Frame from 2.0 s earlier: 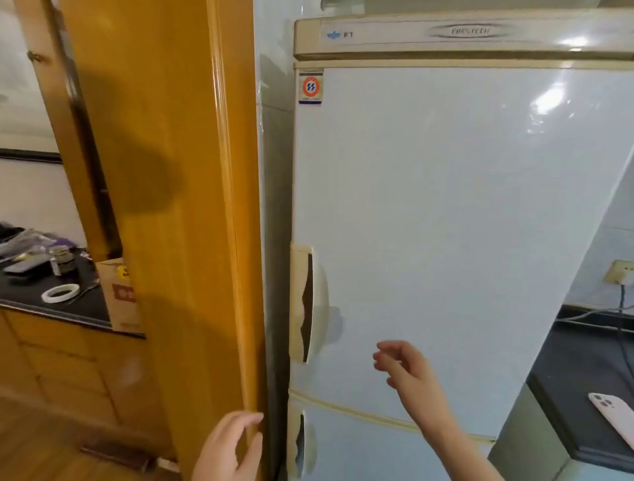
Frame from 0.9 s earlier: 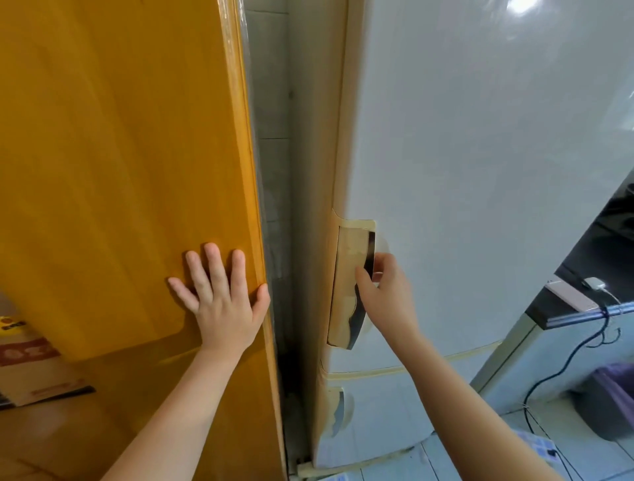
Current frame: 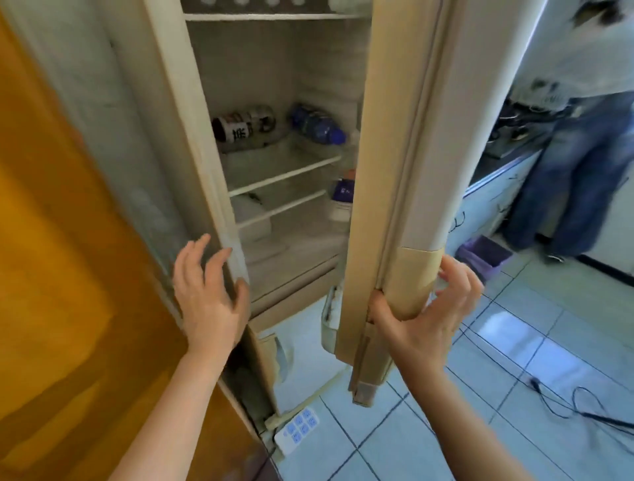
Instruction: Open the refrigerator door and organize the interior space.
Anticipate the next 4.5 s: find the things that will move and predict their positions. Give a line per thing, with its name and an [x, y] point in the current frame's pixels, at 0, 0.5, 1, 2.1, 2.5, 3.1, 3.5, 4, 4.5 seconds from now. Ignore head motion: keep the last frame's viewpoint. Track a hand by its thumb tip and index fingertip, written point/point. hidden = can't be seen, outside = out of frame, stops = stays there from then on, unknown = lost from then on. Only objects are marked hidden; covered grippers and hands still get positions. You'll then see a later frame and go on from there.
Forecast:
white upper refrigerator door: [426, 149] [583, 122] [594, 118] [550, 95] [543, 93] [555, 90] stops
left hand: [240, 273]/[225, 250] [381, 269]/[386, 250] [430, 225]/[434, 204] [480, 139]/[472, 98] [486, 135]/[472, 99] [484, 136]/[473, 98] [402, 164]/[398, 151] [289, 152]/[285, 145] [229, 125]/[211, 127]
right hand: [381, 292]/[435, 257] [606, 316]/outside [588, 216]/[606, 191] [591, 138]/[607, 133] [586, 137]/[604, 116] [543, 153]/[551, 134] [475, 163]/[469, 150] [366, 150]/[359, 138] [327, 147]/[331, 133]

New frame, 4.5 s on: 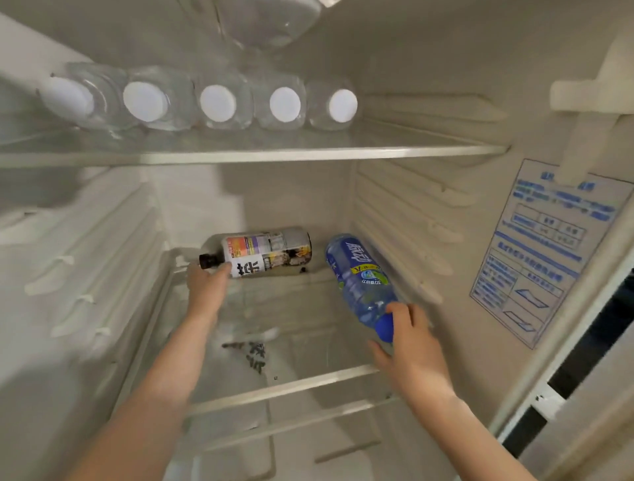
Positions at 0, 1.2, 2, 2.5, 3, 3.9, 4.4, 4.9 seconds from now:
iced tea bottle with black cap: [262, 253] [268, 240] [277, 241] [276, 240] [276, 240] [318, 243] [343, 241] [360, 238]
blue sports drink bottle: [361, 281] [340, 235] [333, 227] [335, 219] [337, 214] [355, 208] stops
left hand: [231, 262]/[210, 257] [246, 179]/[246, 174] [283, 240]/[246, 201] [291, 268]/[271, 238] [283, 274]/[267, 240] [330, 275]/[304, 259] [346, 272]/[322, 239] [368, 270]/[340, 239]
right hand: [370, 339]/[384, 311] [347, 183]/[352, 182] [324, 245]/[354, 211] [329, 250]/[356, 212] [330, 244]/[358, 207] [371, 323]/[367, 315] [380, 336]/[374, 337] [380, 332]/[375, 336]

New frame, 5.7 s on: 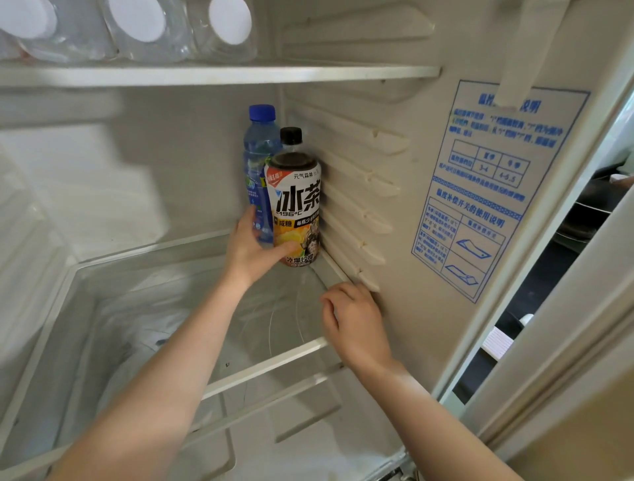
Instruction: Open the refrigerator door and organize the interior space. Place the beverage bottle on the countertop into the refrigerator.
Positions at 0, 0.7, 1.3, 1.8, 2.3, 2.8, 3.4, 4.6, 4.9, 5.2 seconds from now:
iced tea bottle with black cap: [293, 201] [286, 187] stops
left hand: [298, 244]/[262, 206] outside outside unknown
right hand: [328, 302]/[323, 307] outside unknown

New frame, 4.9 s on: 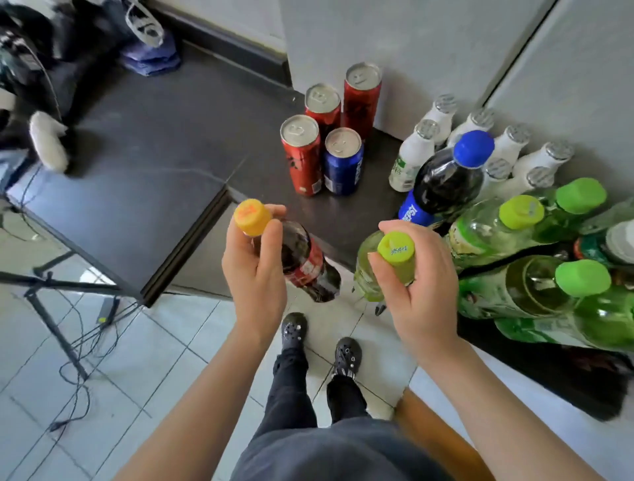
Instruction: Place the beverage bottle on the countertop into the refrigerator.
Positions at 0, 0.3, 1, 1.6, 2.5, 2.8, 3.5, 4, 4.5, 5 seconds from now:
Coca-Cola bottle with yellow cap: [295, 258] [188, 361] outside outside hidden hidden hidden hidden hidden hidden
green tea bottle with lime cap: [381, 266] [283, 307] outside outside hidden hidden hidden hidden hidden hidden
left hand: [270, 219]/[284, 212] [109, 327]/[152, 319] outside unknown
right hand: [376, 245]/[383, 227] [246, 289]/[256, 272] outside outside unknown

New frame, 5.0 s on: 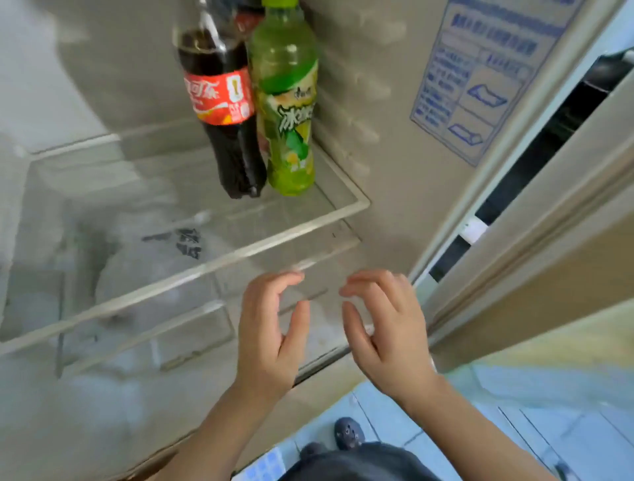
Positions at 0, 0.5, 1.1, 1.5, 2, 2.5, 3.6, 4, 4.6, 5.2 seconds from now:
left hand: [302, 296]/[307, 275] [371, 475]/[366, 479] outside outside outside unknown
right hand: [352, 296]/[344, 292] outside outside unknown

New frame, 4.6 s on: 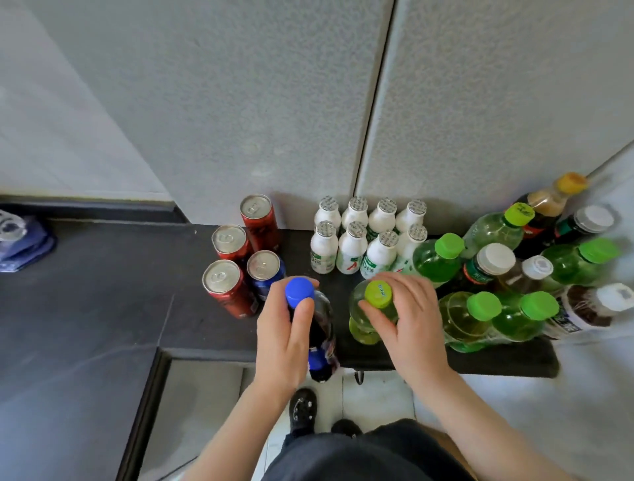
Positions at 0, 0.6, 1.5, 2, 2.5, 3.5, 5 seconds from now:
Pepsi bottle with blue cap: [313, 329] outside hidden hidden hidden hidden hidden
green tea bottle with lime cap: [369, 311] [302, 436] outside hidden hidden hidden hidden
left hand: [303, 297]/[314, 283] outside unknown
right hand: [362, 298]/[373, 280] [282, 466]/[287, 438] unknown

